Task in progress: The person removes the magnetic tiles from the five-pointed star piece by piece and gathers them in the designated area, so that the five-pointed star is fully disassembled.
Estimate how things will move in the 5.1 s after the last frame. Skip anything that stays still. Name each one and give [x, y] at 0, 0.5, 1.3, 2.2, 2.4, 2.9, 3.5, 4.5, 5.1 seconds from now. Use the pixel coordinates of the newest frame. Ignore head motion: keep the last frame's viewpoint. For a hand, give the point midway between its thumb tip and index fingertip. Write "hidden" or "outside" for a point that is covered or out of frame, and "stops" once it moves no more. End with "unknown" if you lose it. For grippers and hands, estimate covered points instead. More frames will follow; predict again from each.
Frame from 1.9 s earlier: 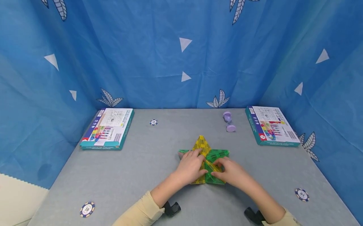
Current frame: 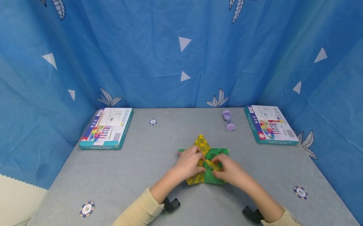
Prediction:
yellow triangular magnetic tile: [213, 166] [219, 165] [223, 159] [235, 140] stops
purple triangular magnetic tile: hidden [215, 169] [215, 169] [215, 169] [215, 169] [215, 169] [215, 168] [228, 174] [219, 128]
right hand: [212, 170] [215, 170] [222, 166] [238, 140] [238, 139] [240, 139] [217, 172] [230, 173] [223, 126]

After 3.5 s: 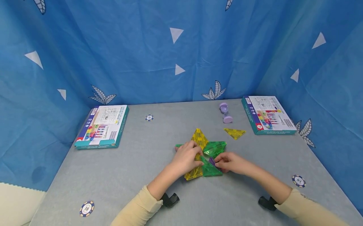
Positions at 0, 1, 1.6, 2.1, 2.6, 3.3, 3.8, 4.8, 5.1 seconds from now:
purple triangular magnetic tile: [213, 163] [226, 169] [216, 123] [206, 124] stops
green triangular magnetic tile: [209, 169] [209, 169] [209, 169] [209, 169] [209, 169] [209, 169] [208, 168] [217, 150] [194, 122]
right hand: [216, 166] [228, 166] [220, 120] [209, 120] [213, 115] [215, 165] [212, 171] [222, 145] [200, 118]

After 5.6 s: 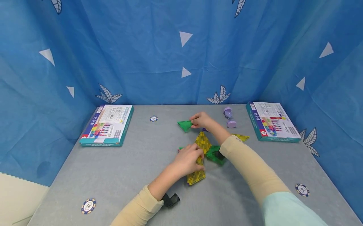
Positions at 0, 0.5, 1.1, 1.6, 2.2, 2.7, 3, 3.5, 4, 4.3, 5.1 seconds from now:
yellow triangular magnetic tile: [197, 177] [197, 177] [197, 177] [197, 177] [196, 177] [197, 176] [201, 175] [211, 176] [250, 153] [250, 152] [242, 152]
right hand: [190, 121] [195, 120] [204, 137] [202, 173] [200, 175] [203, 176] [207, 178] [216, 181] [253, 156] [254, 153] [244, 156]

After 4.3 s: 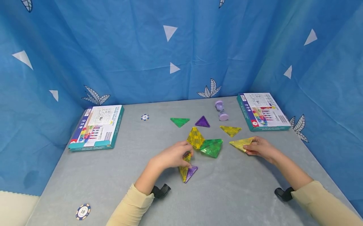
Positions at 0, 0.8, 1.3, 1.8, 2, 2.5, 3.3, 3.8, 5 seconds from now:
yellow triangular magnetic tile: [184, 171] [183, 171] [183, 171] [183, 171] [182, 171] [183, 172] [187, 163] [188, 162] [185, 158]
left hand: [191, 164] [191, 164] [191, 163] [191, 163] [191, 164] [191, 164] [187, 165] [187, 165] [181, 162]
right hand: [247, 145] [237, 149] [201, 166] [198, 165] [197, 165] [189, 171] stops

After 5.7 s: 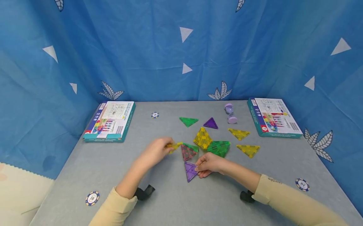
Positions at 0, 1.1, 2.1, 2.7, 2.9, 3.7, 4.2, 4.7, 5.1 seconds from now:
yellow triangular magnetic tile: [174, 146] [167, 125] [164, 125] stops
purple triangular magnetic tile: [191, 171] [190, 172] [190, 171] [198, 175] [198, 143] [179, 135] stops
left hand: [174, 149] [166, 123] [197, 153] [193, 157] [193, 158] [193, 158] [191, 158] [183, 158] [183, 161]
right hand: [195, 172] [195, 173] [195, 172] [202, 170] [202, 144] [181, 131] [190, 143] [189, 157] [190, 158]

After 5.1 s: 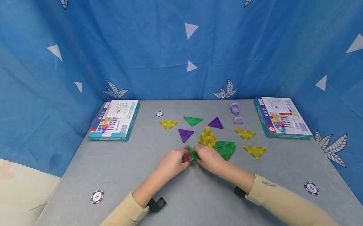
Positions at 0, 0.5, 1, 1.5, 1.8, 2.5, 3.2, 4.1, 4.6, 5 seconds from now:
pink triangular magnetic tile: [186, 156] [179, 152] [164, 143] [149, 128] stops
green triangular magnetic tile: [192, 156] [188, 155] [188, 155] [188, 155] [188, 155] [188, 155] [188, 155] [149, 141] [140, 143] [140, 143]
left hand: [188, 161] [180, 155] [157, 141] [144, 125] [142, 124] [180, 154] [186, 157] [144, 140] [134, 142] [134, 141]

